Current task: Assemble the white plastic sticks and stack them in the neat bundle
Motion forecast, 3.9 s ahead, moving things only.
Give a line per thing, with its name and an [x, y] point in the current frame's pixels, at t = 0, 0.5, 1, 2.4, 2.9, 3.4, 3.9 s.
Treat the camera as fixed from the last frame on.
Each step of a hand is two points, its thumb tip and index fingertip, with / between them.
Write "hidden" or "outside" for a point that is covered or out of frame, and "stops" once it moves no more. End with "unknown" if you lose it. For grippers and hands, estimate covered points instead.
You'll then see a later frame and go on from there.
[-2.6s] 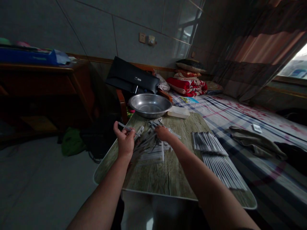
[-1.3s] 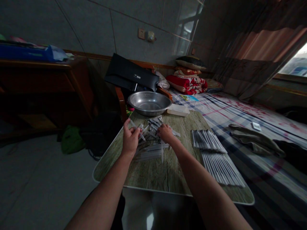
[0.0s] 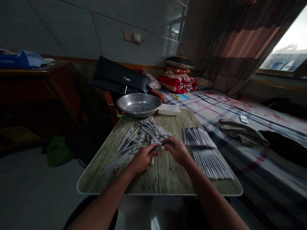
white plastic pen barrel: [155, 148] [156, 148] [154, 149] [158, 150] [143, 141] [143, 141] [145, 140]
left hand: [158, 151]/[161, 145] [157, 152]/[164, 147] [155, 153]/[163, 148] [154, 154]/[161, 149] [148, 141]/[148, 138] [145, 139]/[143, 140] [148, 137]/[144, 138]
right hand: [165, 146]/[162, 144] [165, 147]/[164, 146] [163, 149]/[163, 149] [163, 148]/[165, 155] [163, 153]/[161, 149] [166, 150]/[163, 146] [167, 145]/[169, 144]

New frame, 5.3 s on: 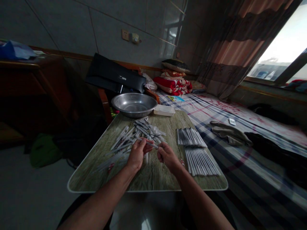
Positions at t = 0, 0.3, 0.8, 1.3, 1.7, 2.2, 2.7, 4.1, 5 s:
white plastic pen barrel: [152, 145] [152, 149] [176, 152] [184, 157] [185, 158] stops
white plastic pen barrel: [147, 156] [147, 156] [147, 156] [147, 156] [147, 156] [147, 156] [147, 156] [136, 137] [146, 139]
left hand: [147, 138]/[147, 141] [148, 138]/[149, 141] [146, 139]/[142, 134] [145, 139]/[142, 134] [143, 138]/[140, 134] [139, 137]/[136, 134] [134, 136]/[131, 132] [138, 136]/[141, 139] [143, 139]/[145, 138]
right hand: [158, 147]/[159, 150] [154, 156]/[156, 157] [179, 166]/[176, 159] [186, 165]/[184, 163] [185, 164]/[184, 163] [176, 165]/[174, 160] [149, 168]/[145, 161] [158, 147]/[155, 146] [165, 136]/[165, 137]

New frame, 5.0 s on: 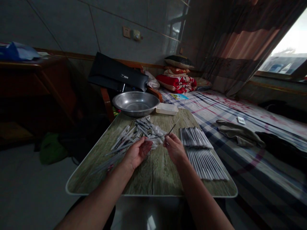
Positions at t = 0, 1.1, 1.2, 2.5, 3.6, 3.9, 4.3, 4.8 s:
white plastic pen barrel: [146, 139] [146, 139] [146, 139] [125, 131] [127, 133] [127, 133] [131, 134] [132, 135]
thin dark pen refill: [171, 130] [157, 137] [157, 137] [158, 136] [158, 136] [158, 136] [158, 136] hidden
left hand: [144, 140]/[146, 139] [145, 139]/[147, 138] [146, 139]/[147, 138] [122, 133]/[125, 130] [125, 134]/[127, 132] [126, 133]/[128, 131] [128, 134]/[130, 132] [130, 135]/[132, 133]
right hand: [166, 137]/[167, 138] [169, 135]/[162, 134] [169, 135]/[161, 134] [155, 152]/[149, 146] [140, 173]/[141, 168] [138, 178]/[139, 167] [142, 166]/[143, 162] [150, 147]/[147, 146]

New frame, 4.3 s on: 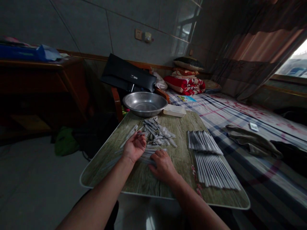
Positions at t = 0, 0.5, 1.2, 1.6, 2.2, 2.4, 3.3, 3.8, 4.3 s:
white plastic pen barrel: [140, 134] [141, 135] [141, 134] [144, 135] [154, 139] stops
thin dark pen refill: hidden hidden [154, 134] [159, 139] [164, 143] [165, 143] hidden hidden hidden
left hand: [137, 134]/[139, 132] [139, 134]/[141, 133] [139, 134]/[140, 132] [143, 134]/[145, 133] [151, 137]/[152, 136] [151, 137]/[152, 136] [155, 139]/[154, 139] stops
right hand: [149, 167]/[151, 162] [158, 148]/[155, 146] [156, 137]/[153, 137] [162, 138]/[162, 139] [167, 144]/[168, 142] [167, 144]/[168, 142] [168, 144]/[168, 148] [167, 145]/[168, 146] [168, 144]/[168, 150]

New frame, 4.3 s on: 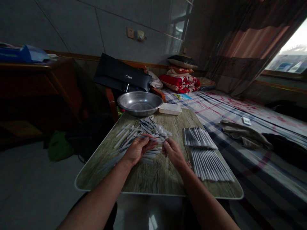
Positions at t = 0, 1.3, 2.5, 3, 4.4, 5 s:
white plastic pen barrel: [149, 138] [142, 140] [155, 145] [160, 146] [161, 149] [187, 153]
left hand: [150, 138]/[151, 138] [140, 131]/[141, 133] [159, 148]/[162, 146] [159, 150]/[163, 149] [160, 151]/[158, 154] [152, 148]/[156, 141]
right hand: [164, 141]/[164, 147] [165, 145]/[163, 144] [169, 140]/[167, 138] [170, 138]/[165, 142] [167, 145]/[164, 148] [191, 159]/[189, 157]

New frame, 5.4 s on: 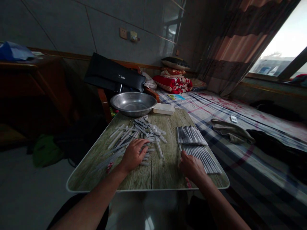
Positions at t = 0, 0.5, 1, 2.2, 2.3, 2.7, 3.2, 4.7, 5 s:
white plastic pen barrel: [160, 150] [160, 150] [160, 150] [133, 138] [133, 138] [131, 138] [132, 137] [125, 133] [133, 138]
thin dark pen refill: hidden hidden hidden hidden hidden hidden hidden [143, 133] [147, 141]
left hand: [147, 147]/[150, 143] [148, 148]/[151, 147] [141, 143]/[143, 142] [133, 134]/[133, 136] [133, 135]/[133, 136] [131, 134]/[131, 135] [130, 135]/[131, 135] [125, 132]/[125, 132] [134, 136]/[134, 135]
right hand: [185, 161]/[182, 159] [185, 159]/[183, 160] [172, 157]/[171, 157] [158, 149]/[155, 150] [158, 150]/[155, 151] [162, 148]/[161, 148] [164, 144]/[165, 143] [143, 137]/[142, 137] [148, 142]/[149, 139]

